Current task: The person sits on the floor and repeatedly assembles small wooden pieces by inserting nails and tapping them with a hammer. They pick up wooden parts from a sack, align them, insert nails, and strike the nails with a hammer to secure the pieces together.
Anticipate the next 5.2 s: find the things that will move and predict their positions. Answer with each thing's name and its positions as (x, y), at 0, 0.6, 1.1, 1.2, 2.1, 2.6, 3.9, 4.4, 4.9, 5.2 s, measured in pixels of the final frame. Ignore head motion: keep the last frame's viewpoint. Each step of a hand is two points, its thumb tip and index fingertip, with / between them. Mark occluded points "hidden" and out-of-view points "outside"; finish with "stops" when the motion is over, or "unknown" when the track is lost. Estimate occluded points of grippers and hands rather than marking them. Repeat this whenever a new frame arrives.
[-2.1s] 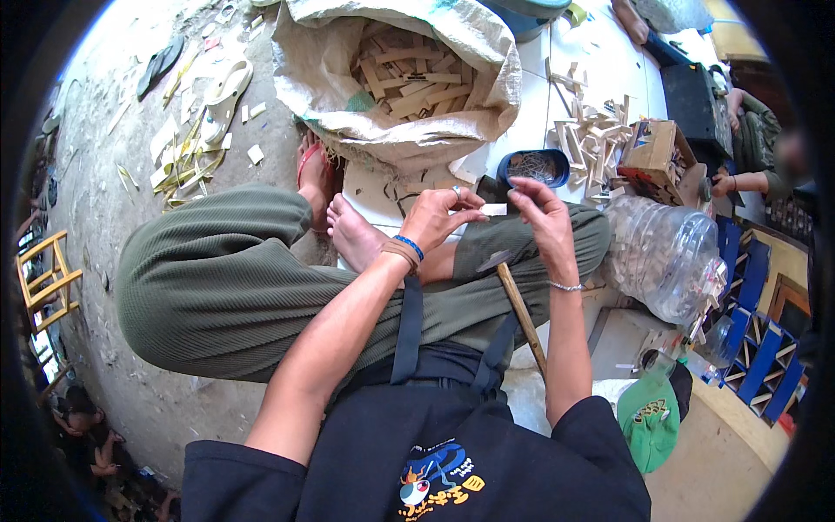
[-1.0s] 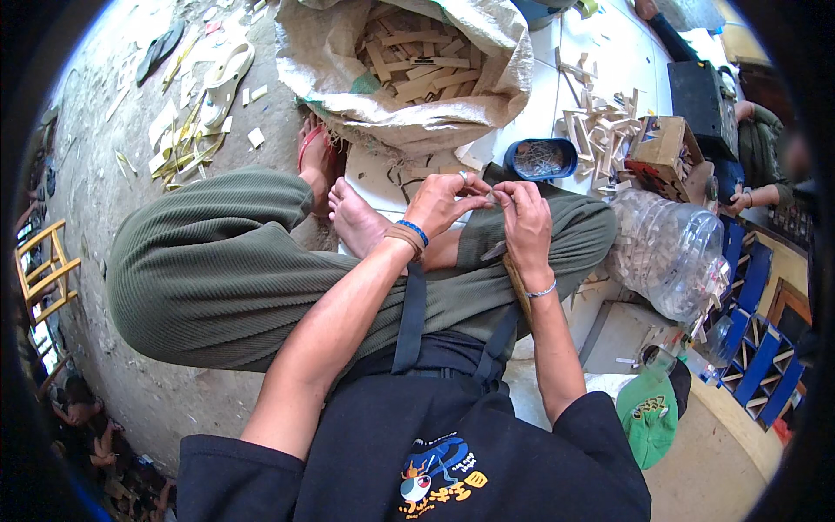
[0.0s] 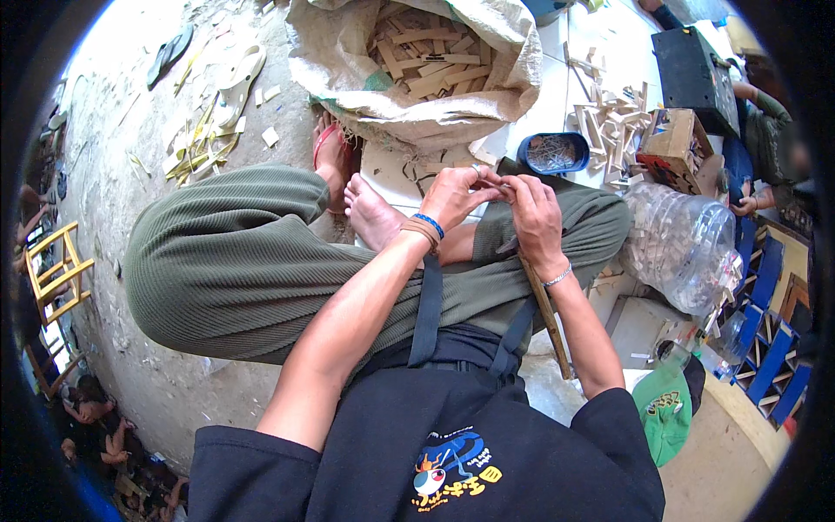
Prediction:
right hand: (511, 192)/(508, 177) (513, 194)/(511, 179) (514, 192)/(514, 183) (515, 193)/(513, 183) (513, 197)/(508, 177) (527, 178)/(535, 166) (514, 184)/(515, 180) (511, 185)/(513, 182) (510, 184)/(511, 181) (539, 211)/(552, 214)

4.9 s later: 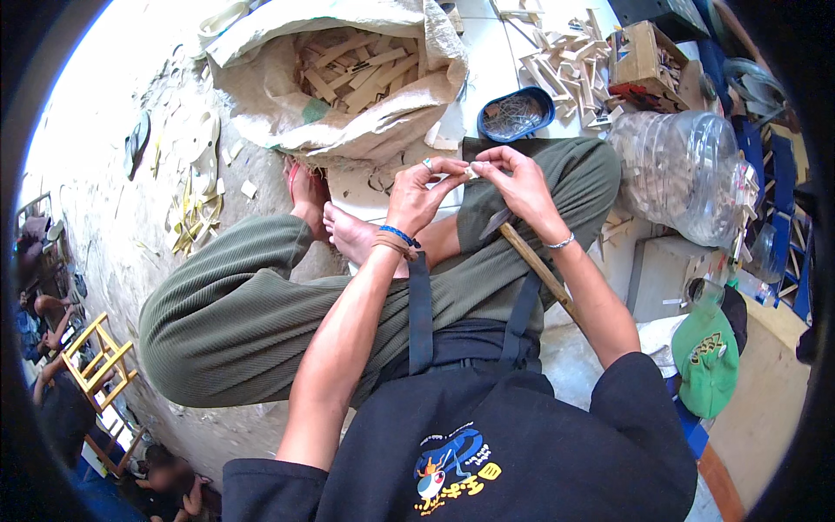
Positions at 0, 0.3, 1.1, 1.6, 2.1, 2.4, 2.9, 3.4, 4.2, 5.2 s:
wooden-handled hammer: (535, 264) (535, 264) (523, 203) (519, 205) (519, 207) (517, 209) (523, 202) stops
right hand: (477, 164)/(481, 159) (512, 183)/(531, 180) (544, 243)/(544, 202) (548, 247)/(537, 212) (546, 249)/(538, 213) (543, 249)/(534, 215) (540, 239)/(539, 203) (541, 246)/(539, 209) stops

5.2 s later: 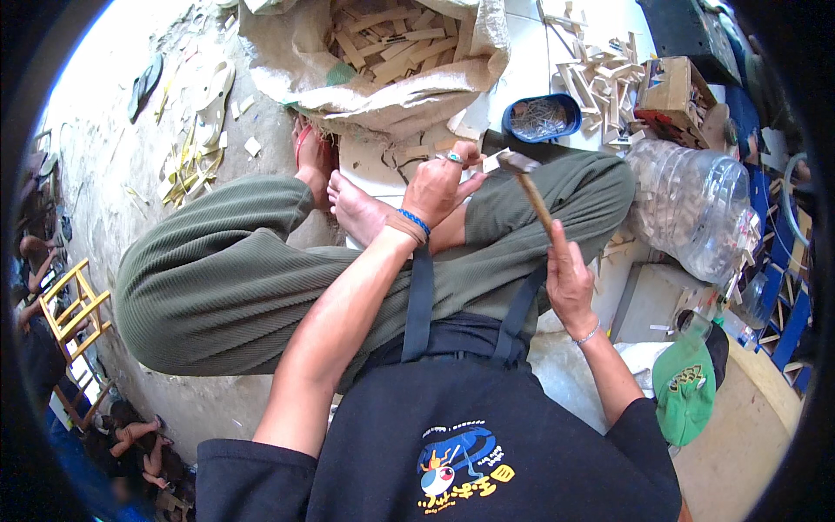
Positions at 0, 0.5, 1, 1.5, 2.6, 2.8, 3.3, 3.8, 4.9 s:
wooden-handled hammer: (541, 210) (528, 211) (538, 213) (566, 247) (534, 267) stops
small pale wooden workpiece: (493, 162) (499, 158) (492, 162) (500, 166) (488, 156) (461, 165) (449, 171) (483, 169) (488, 163)
left hand: (485, 176)/(471, 153) (485, 177)/(472, 154) (483, 176)/(470, 150) (484, 177)/(483, 154) (480, 167)/(468, 137) (458, 180)/(446, 146) (459, 187)/(452, 150) (470, 191)/(480, 179) (449, 224)/(464, 194)
right hand: (551, 253)/(555, 220) (549, 252)/(549, 217) (547, 253)/(548, 218) (570, 276)/(575, 263) (487, 167)/(492, 155) (470, 171)/(476, 156) (476, 138)/(464, 122) (475, 142)/(475, 134) (487, 167)/(479, 151)

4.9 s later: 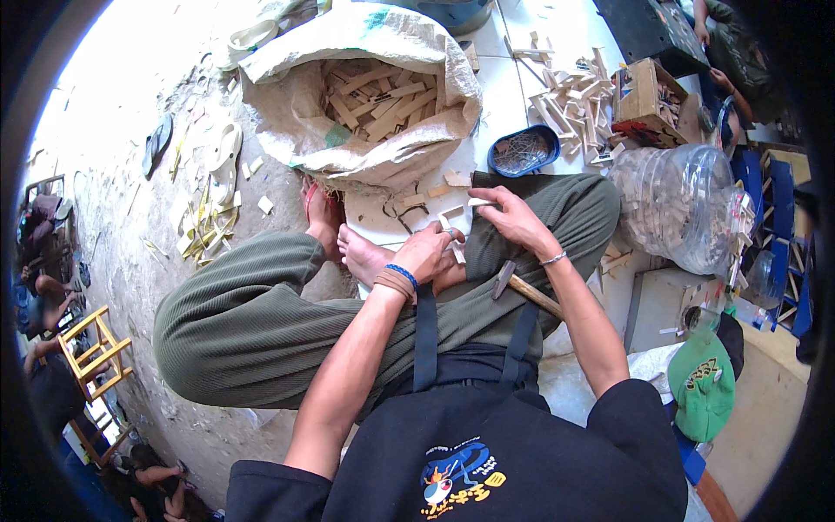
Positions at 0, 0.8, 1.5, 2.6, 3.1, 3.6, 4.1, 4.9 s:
small pale wooden workpiece: (480, 202) (476, 197) (463, 204) stops
left hand: (451, 263)/(462, 234) (461, 215)/(459, 195) stops

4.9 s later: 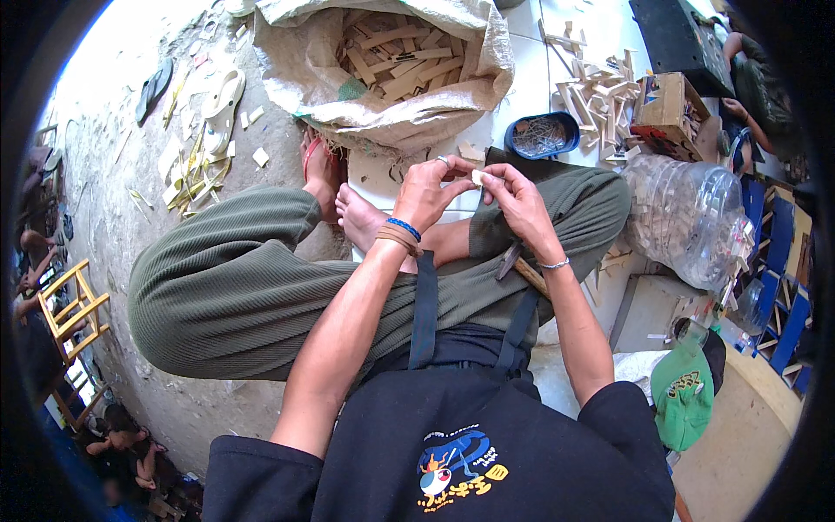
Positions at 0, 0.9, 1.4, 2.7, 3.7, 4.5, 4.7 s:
right hand: (485, 176)/(478, 175) (482, 179)/(477, 177) (504, 164)/(499, 165) (553, 135)/(557, 135) (555, 139)/(552, 132) (490, 178)/(487, 167) (490, 179)/(488, 168)

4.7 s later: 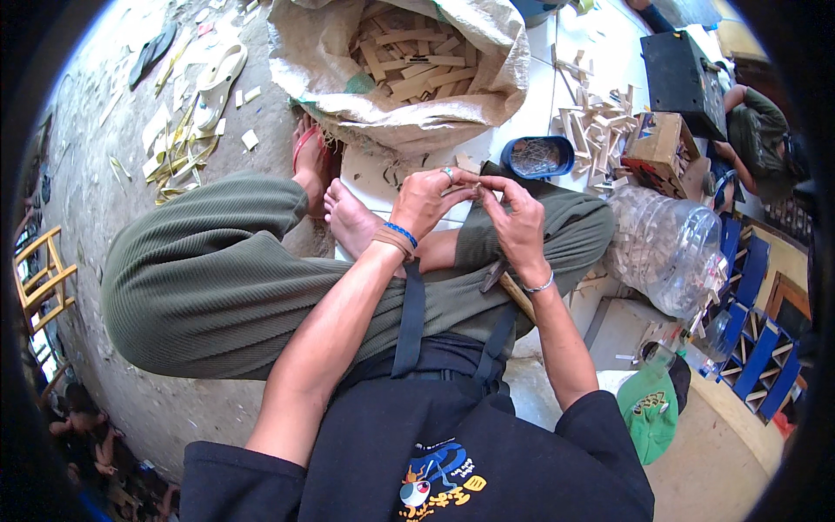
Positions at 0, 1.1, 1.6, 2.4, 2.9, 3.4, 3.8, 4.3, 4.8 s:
right hand: (486, 193)/(485, 182) (487, 196)/(486, 185) (487, 199)/(482, 182) (490, 198)/(477, 174) (491, 186)/(490, 180) (490, 186)/(488, 181) (488, 186)/(487, 181) (491, 186)/(489, 179) (528, 337)/(549, 324)

